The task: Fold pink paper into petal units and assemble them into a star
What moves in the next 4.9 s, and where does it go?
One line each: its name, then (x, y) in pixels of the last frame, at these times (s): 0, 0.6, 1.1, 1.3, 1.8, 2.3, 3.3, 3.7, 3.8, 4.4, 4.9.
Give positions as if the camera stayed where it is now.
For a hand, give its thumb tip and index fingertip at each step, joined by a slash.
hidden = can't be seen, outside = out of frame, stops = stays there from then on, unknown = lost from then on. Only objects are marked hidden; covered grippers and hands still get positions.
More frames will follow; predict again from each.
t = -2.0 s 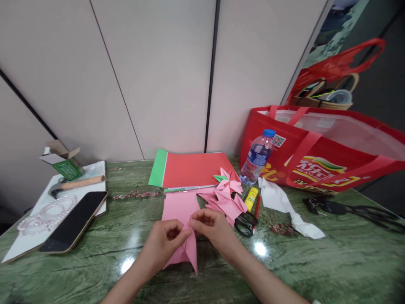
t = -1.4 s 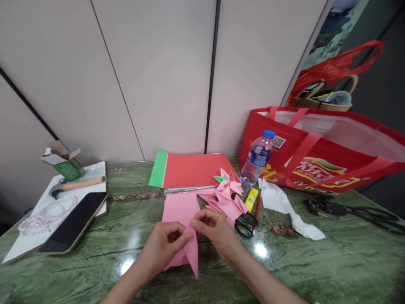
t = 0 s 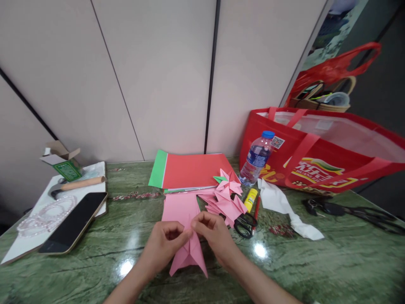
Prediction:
folded pink paper petal unit: (189, 251) (191, 252) (191, 256) (184, 250) (163, 224) (180, 235) (184, 244) (182, 239) (181, 240) (185, 238) (185, 242)
left hand: (193, 231)/(187, 245) (190, 224)/(181, 239) (187, 221)/(180, 239) (179, 215)/(173, 233) (158, 202)/(154, 214) (176, 213)/(175, 219) (192, 233)/(182, 238) (187, 229)/(181, 229) (186, 227)/(182, 226) (189, 231)/(183, 226) (191, 237)/(181, 228)
right hand: (191, 223)/(192, 228) (188, 229)/(189, 234) (192, 233)/(193, 239) (192, 233)/(192, 238) (193, 230)/(193, 234) (187, 232)/(187, 228) (189, 229)/(184, 221) (190, 222)/(190, 220) (190, 221)/(192, 220) (189, 223)/(190, 221) (189, 223)/(187, 225)

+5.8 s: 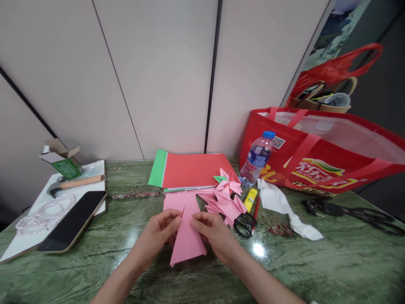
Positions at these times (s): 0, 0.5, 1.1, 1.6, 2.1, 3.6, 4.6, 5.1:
folded pink paper petal unit: (187, 238) (187, 243) (185, 246) (188, 249) (190, 253) (183, 259) (184, 251) (182, 259)
left hand: (184, 219)/(187, 219) (185, 227)/(184, 224) (186, 223)/(182, 227) (183, 223)/(184, 228) (182, 222)/(183, 229) (186, 231)/(186, 232) (189, 230)/(186, 235) (189, 232)/(180, 231)
right hand: (189, 221)/(190, 225) (189, 226)/(189, 227) (187, 228)/(188, 228) (187, 228)/(187, 223) (186, 230)/(184, 225) (186, 228)/(187, 227) (191, 222)/(191, 223) (190, 229)/(184, 224)

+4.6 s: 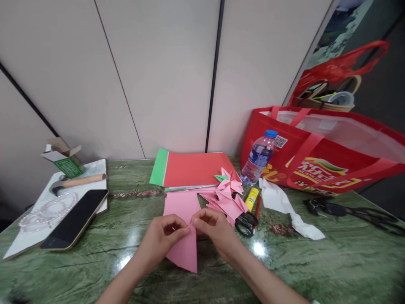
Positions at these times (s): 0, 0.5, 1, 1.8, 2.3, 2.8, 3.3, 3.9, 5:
folded pink paper petal unit: (186, 249) (183, 258) (184, 237) (186, 242) (188, 250) (184, 242) (181, 238) (181, 227) (182, 230)
left hand: (190, 229)/(187, 234) (191, 231)/(181, 230) (183, 217)/(183, 221) (190, 228)/(187, 229) (194, 235)/(179, 246) (190, 229)/(180, 238) (188, 226)/(177, 234) (190, 231)/(189, 235) (192, 233)/(191, 239)
right hand: (193, 221)/(193, 222) (191, 228)/(185, 222) (192, 221)/(195, 222) (191, 222)/(194, 222) (191, 221)/(194, 220) (188, 226)/(188, 225) (190, 231)/(185, 226) (187, 233)/(192, 230) (192, 230)/(183, 224)

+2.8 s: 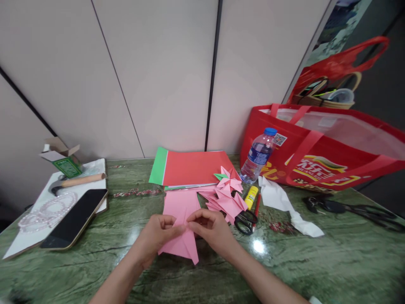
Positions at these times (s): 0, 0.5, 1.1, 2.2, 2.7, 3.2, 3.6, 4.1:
folded pink paper petal unit: (184, 241) (180, 237) (180, 226) (181, 228) (186, 224) stops
left hand: (189, 228)/(179, 236) (187, 224)/(177, 233) (190, 229)/(188, 233) (191, 232)/(190, 238) (193, 237)/(190, 239) (195, 237)/(191, 236) (193, 235)/(187, 235) (188, 241)/(191, 239)
right hand: (188, 225)/(188, 224) (189, 229)/(184, 225) (186, 232)/(192, 229) (192, 229)/(183, 223) (190, 233)/(186, 221) (190, 234)/(187, 223) (193, 230)/(188, 223) (192, 235)/(186, 225)

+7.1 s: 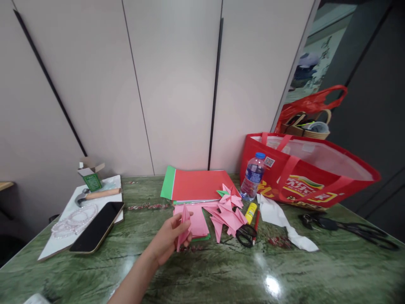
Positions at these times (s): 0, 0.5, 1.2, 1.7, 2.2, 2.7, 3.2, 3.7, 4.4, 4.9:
folded pink paper petal unit: (184, 227) (187, 229) (189, 238) (191, 237) (189, 242) (188, 243) (190, 243) (191, 241) (202, 242) (202, 237)
left hand: (191, 221)/(194, 215) (197, 229)/(197, 219) (192, 219)/(197, 225) (197, 224)/(199, 226) (195, 225)/(195, 230) (197, 228)/(196, 234) (200, 227)/(201, 237) (200, 230)/(195, 231) (197, 229)/(194, 224) (195, 227)/(197, 224)

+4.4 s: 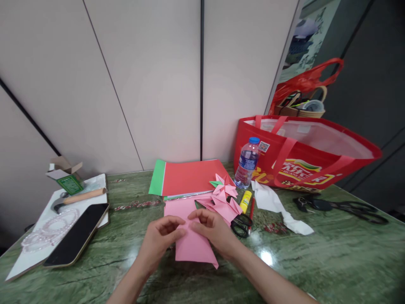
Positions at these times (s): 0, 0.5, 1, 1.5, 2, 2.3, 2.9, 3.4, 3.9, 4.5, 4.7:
folded pink paper petal unit: (193, 245) (192, 239) (189, 241) (187, 241) (186, 224) (187, 229) (187, 221) (188, 217) (188, 217) (184, 225) (185, 227)
left hand: (187, 230)/(184, 224) (184, 228)/(186, 224) (185, 229)/(190, 226) (188, 232)/(190, 231) (183, 229)/(188, 221) (181, 228)/(188, 226) (187, 251)/(202, 248) unknown
right hand: (190, 225)/(189, 219) (194, 226)/(192, 215) (189, 231)/(190, 220) (189, 230)/(192, 225) (190, 227)/(188, 218) (189, 223)/(187, 224) (194, 220)/(193, 212) (195, 218)/(195, 208) (195, 218)/(193, 207) (191, 232)/(185, 228) (189, 246)/(182, 226)

